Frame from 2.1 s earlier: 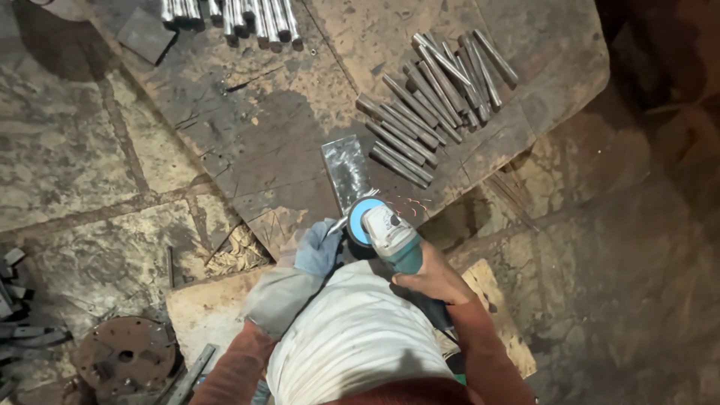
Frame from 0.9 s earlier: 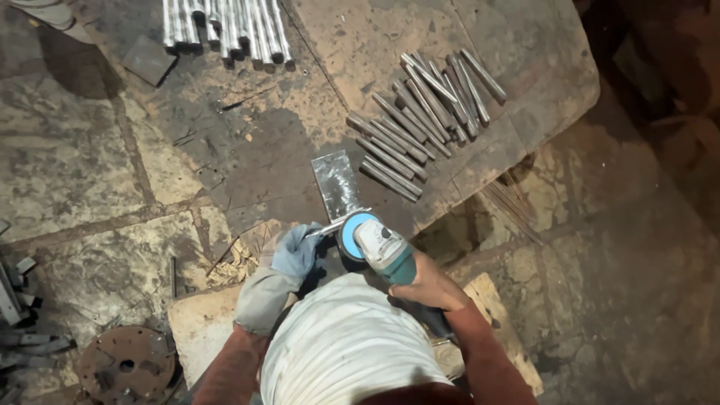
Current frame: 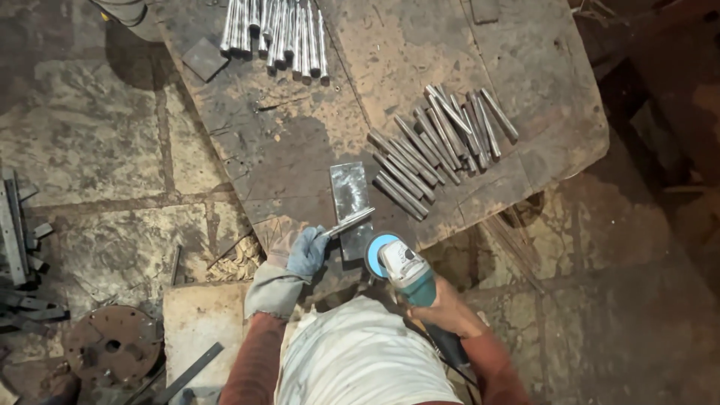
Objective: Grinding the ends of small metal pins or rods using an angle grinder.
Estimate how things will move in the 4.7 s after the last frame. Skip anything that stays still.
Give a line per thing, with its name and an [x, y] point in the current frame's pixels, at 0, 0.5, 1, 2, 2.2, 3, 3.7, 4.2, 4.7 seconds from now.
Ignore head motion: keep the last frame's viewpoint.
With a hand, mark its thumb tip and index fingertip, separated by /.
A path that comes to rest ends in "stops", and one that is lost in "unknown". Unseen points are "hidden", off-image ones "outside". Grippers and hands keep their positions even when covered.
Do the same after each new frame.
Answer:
teal angle grinder with blue disc: [414, 281] [378, 281] [362, 277] [351, 275] [371, 267] [375, 278] [359, 273] [363, 289] [366, 282]
shiny metal rod: [349, 223] [334, 225] [320, 242] [330, 227] [327, 230] [328, 224] [326, 220] [324, 225] [320, 230]
left hand: [325, 237]/[323, 241] [313, 241]/[314, 242] [310, 252]/[305, 251] [302, 237]/[306, 245] [305, 234]/[311, 248] [302, 232]/[296, 231] [305, 228]/[307, 221] [310, 223]/[308, 217] [307, 241]/[306, 232]
right hand: [409, 315]/[406, 284] [369, 314]/[377, 279] [344, 303]/[360, 274] [339, 302]/[352, 272] [351, 291]/[363, 270] [358, 304]/[370, 276] [345, 297]/[356, 265] [348, 314]/[359, 286] [351, 310]/[360, 290]

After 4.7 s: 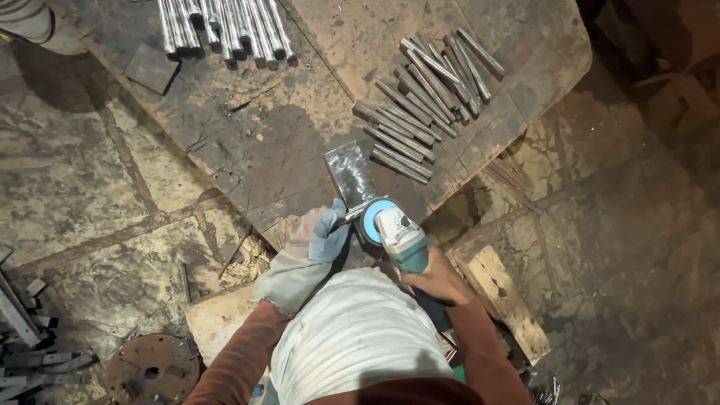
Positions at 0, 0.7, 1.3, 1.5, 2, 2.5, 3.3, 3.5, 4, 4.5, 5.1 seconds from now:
teal angle grinder with blue disc: [408, 249] [403, 248] [415, 257] [411, 250] [406, 241] [414, 256] [409, 244] [407, 244] [425, 260] [412, 251] [410, 247]
left hand: [345, 227]/[341, 219] [339, 204]/[341, 208] [347, 213]/[341, 215] [346, 217]/[343, 214] [338, 209]/[339, 209] [342, 204]/[337, 202] [343, 219]/[332, 221] [342, 213]/[341, 212] [346, 214]/[343, 216] [345, 229]/[341, 222] [339, 212]/[341, 215]
right hand: [403, 279]/[403, 257] [397, 277]/[403, 242] [409, 285]/[408, 258] [404, 279]/[406, 250] [399, 267]/[399, 243] [403, 282]/[409, 248] [401, 271]/[404, 240] [399, 272]/[398, 245] [415, 287]/[414, 261] [405, 281]/[403, 261] [402, 274]/[403, 242]

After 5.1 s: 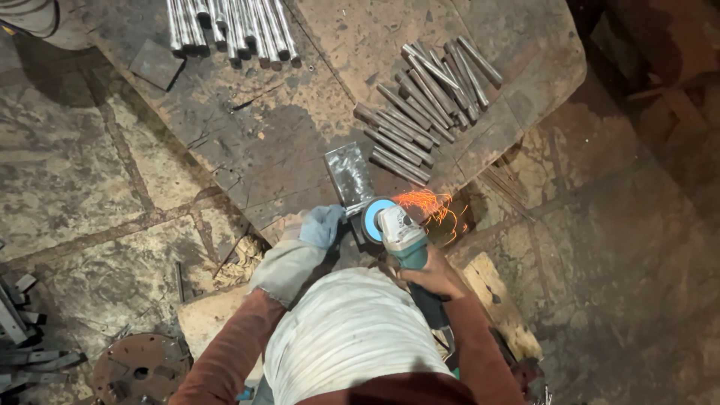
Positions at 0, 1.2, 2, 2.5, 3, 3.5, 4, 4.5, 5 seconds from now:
teal angle grinder with blue disc: [408, 247] [408, 240] [429, 244] [439, 247] [430, 250] [417, 243] [418, 234] [418, 230] [414, 228]
shiny metal rod: [354, 208] [351, 204] [348, 217] [339, 217] [349, 212] [349, 213] [351, 206] [358, 204] [351, 206]
left hand: [338, 212]/[340, 215] [335, 210]/[334, 211] [335, 230]/[330, 228] [325, 231]/[325, 232] [346, 218]/[341, 218] [349, 218]/[344, 217] [340, 206]/[341, 215] [346, 209]/[345, 221] [343, 207]/[339, 215]
right hand: [401, 275]/[401, 243] [400, 266]/[402, 242] [415, 271]/[421, 250] [425, 274]/[431, 246] [419, 278]/[421, 256] [406, 273]/[408, 249] [409, 263]/[409, 241] [407, 258]/[408, 235] [407, 255]/[408, 229]

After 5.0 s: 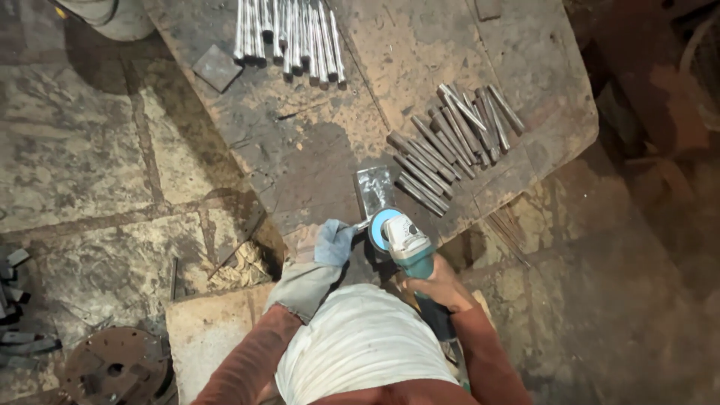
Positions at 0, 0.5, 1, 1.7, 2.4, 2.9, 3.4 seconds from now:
teal angle grinder with blue disc: [415, 258] [419, 225] [429, 198] [414, 181] [438, 197] [432, 209] [432, 209]
shiny metal rod: [361, 226] [309, 177] [267, 66] [280, 43] stops
left hand: [351, 226]/[345, 233] [301, 195]/[310, 196] [277, 84]/[278, 75] [306, 98]/[305, 82] [345, 295]/[351, 284] [344, 299]/[343, 291] [399, 325]/[419, 314]
right hand: [406, 282]/[410, 257] [414, 251]/[429, 230] [422, 225]/[433, 208] [412, 204]/[437, 175] [426, 174]/[432, 172] unknown

